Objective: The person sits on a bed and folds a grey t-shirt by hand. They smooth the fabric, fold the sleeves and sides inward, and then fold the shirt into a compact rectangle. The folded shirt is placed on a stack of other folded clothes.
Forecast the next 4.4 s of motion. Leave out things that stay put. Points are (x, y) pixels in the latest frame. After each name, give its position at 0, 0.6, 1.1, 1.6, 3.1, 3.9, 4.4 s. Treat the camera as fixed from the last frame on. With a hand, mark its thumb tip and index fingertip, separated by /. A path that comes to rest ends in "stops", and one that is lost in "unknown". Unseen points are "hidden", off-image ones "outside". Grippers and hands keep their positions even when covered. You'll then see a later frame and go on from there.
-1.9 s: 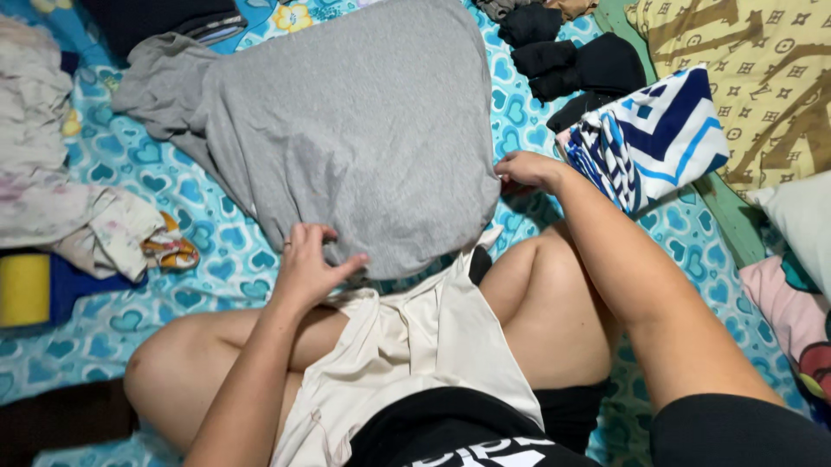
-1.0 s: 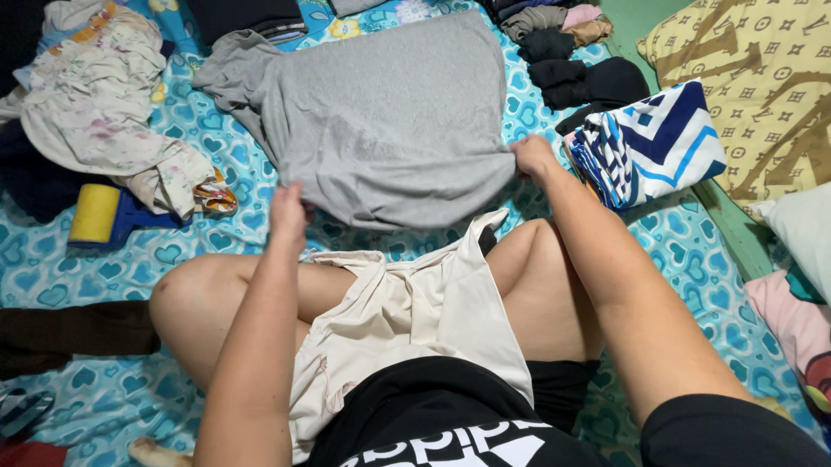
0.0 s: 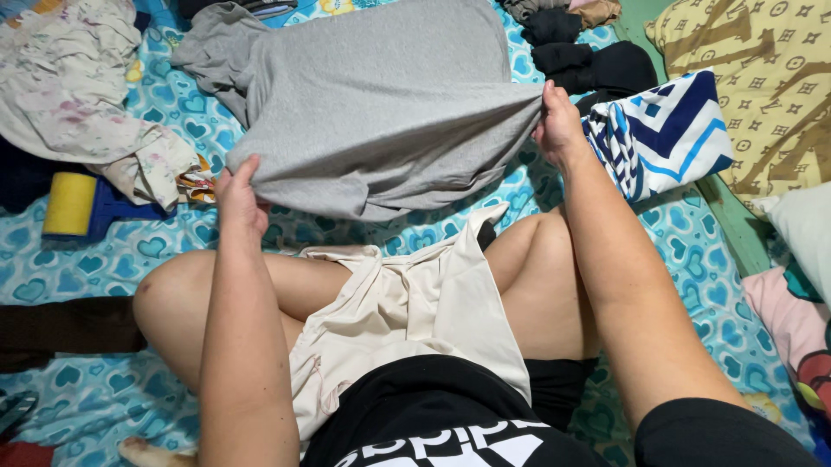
left hand: (257, 159)/(250, 148) (320, 216)/(299, 200) (260, 163)/(248, 149) (209, 159)/(192, 162) (261, 197)/(277, 179) (296, 215)/(273, 198) (290, 212)/(271, 196)
right hand: (549, 82)/(540, 96) (497, 161)/(498, 153) (496, 121)/(491, 121) (525, 105)/(529, 118) (566, 94)/(564, 100) (494, 131)/(495, 128) (520, 100)/(505, 96)

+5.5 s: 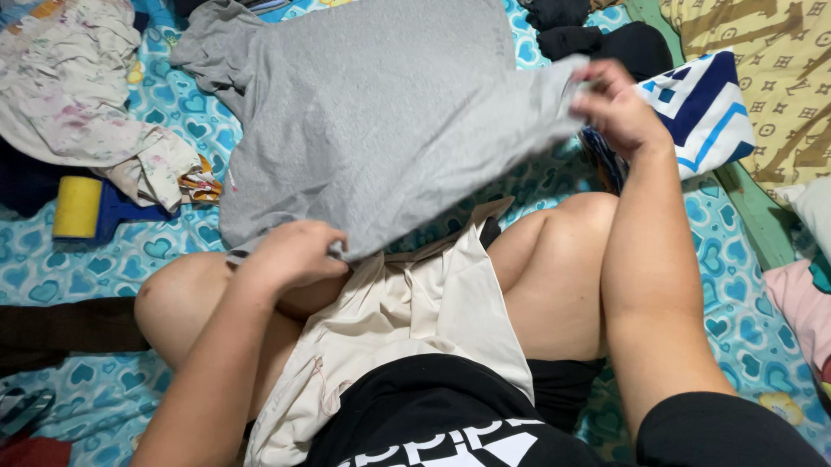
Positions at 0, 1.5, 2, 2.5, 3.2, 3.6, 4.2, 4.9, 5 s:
grey t-shirt: (370, 123) (379, 142) (385, 146) (384, 144) (397, 153) (397, 164) (401, 176) (405, 175) (400, 168)
left hand: (341, 270)/(344, 248) (427, 255)/(418, 240) (411, 255)/(406, 251) (417, 274)/(410, 271) (395, 186)/(386, 175) (395, 171)/(380, 152) (396, 173)/(373, 148) (390, 165)/(374, 151) (380, 158)/(365, 148)
right hand: (580, 106)/(583, 87) (574, 119)/(573, 128) (582, 144)/(590, 147) (603, 175)/(611, 169) (524, 100)/(525, 102) (513, 98)/(523, 107) (521, 96)/(545, 90) (530, 79)/(548, 64) (499, 78)/(516, 53)

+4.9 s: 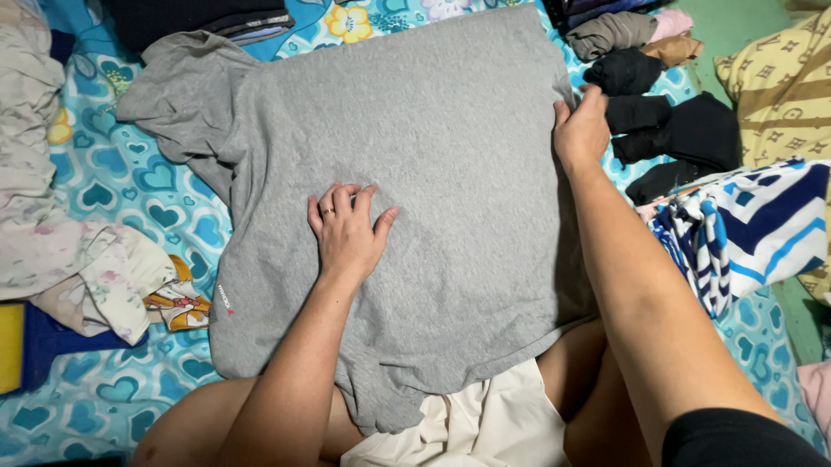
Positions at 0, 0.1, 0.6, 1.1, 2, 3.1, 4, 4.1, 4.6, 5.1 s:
grey t-shirt: (405, 214) (402, 211) (388, 202) (406, 199) (402, 184) (391, 188) (363, 187) stops
left hand: (393, 213)/(369, 188) (381, 205)/(359, 186) (212, 216)/(209, 215) (281, 216)/(294, 209) (292, 212)/(304, 199) (184, 206)/(177, 198) (141, 186)/(131, 195) (128, 187)/(133, 195) (128, 197)/(117, 192) (126, 208)/(114, 195)
right hand: (557, 103)/(581, 88) (527, 103)/(554, 76) (365, 159)/(374, 121) (234, 157)/(221, 130) (260, 107)/(256, 92) (245, 115)/(254, 96) (159, 111)/(129, 92) (151, 122)/(129, 117) (146, 122)/(132, 110) (238, 139)/(228, 95)

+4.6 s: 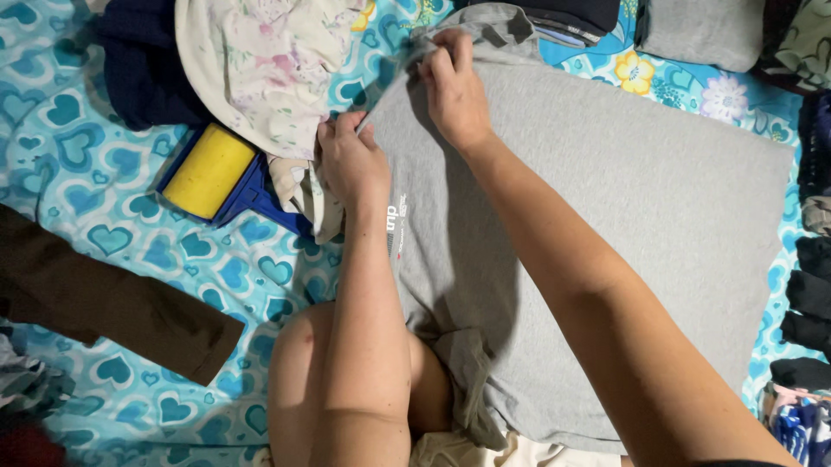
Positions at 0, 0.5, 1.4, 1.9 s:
grey t-shirt: (571, 246) (560, 244) (557, 249) (554, 244)
left hand: (368, 128)/(361, 118) (354, 134)/(351, 118) (380, 112)/(358, 109) (382, 116)/(350, 112)
right hand: (424, 78)/(426, 64) (476, 135)/(493, 95) (535, 70)/(551, 67) (530, 90)/(559, 62)

